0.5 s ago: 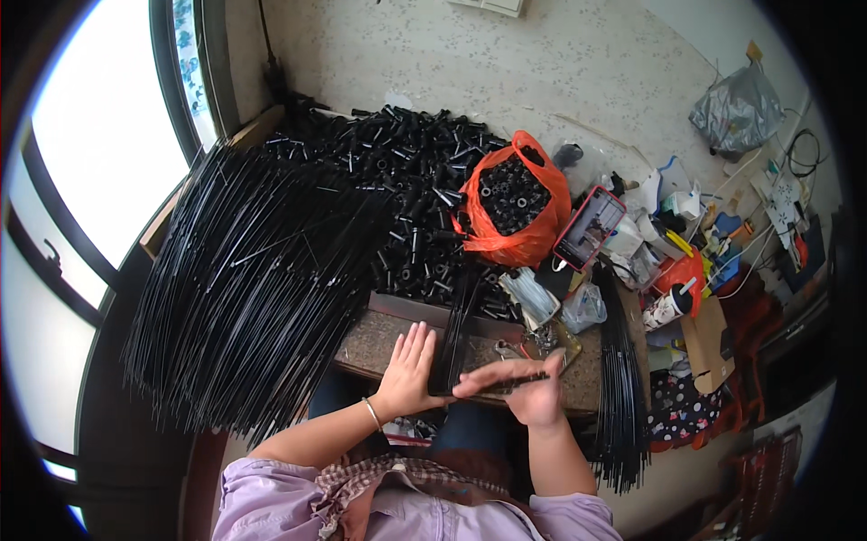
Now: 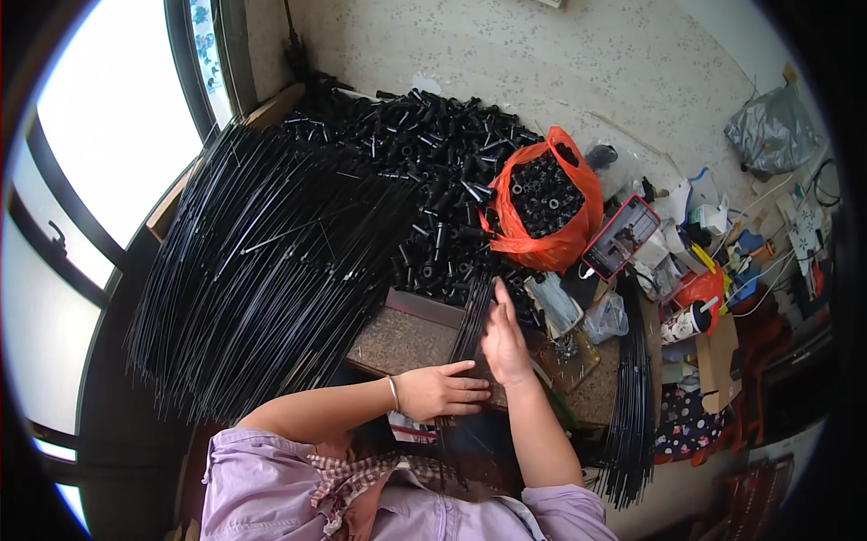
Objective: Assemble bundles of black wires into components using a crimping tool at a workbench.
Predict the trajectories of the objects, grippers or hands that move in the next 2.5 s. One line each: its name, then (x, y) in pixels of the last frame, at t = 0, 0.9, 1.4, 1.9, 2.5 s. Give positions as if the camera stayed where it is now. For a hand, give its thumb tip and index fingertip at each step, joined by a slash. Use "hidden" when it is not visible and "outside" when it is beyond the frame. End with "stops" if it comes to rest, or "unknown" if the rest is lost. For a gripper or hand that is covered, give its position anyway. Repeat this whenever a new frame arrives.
right hand: (503, 306)/(481, 297) (467, 422)/(454, 402) (488, 307)/(480, 295) (484, 325)/(481, 320) (481, 418)/(469, 385)

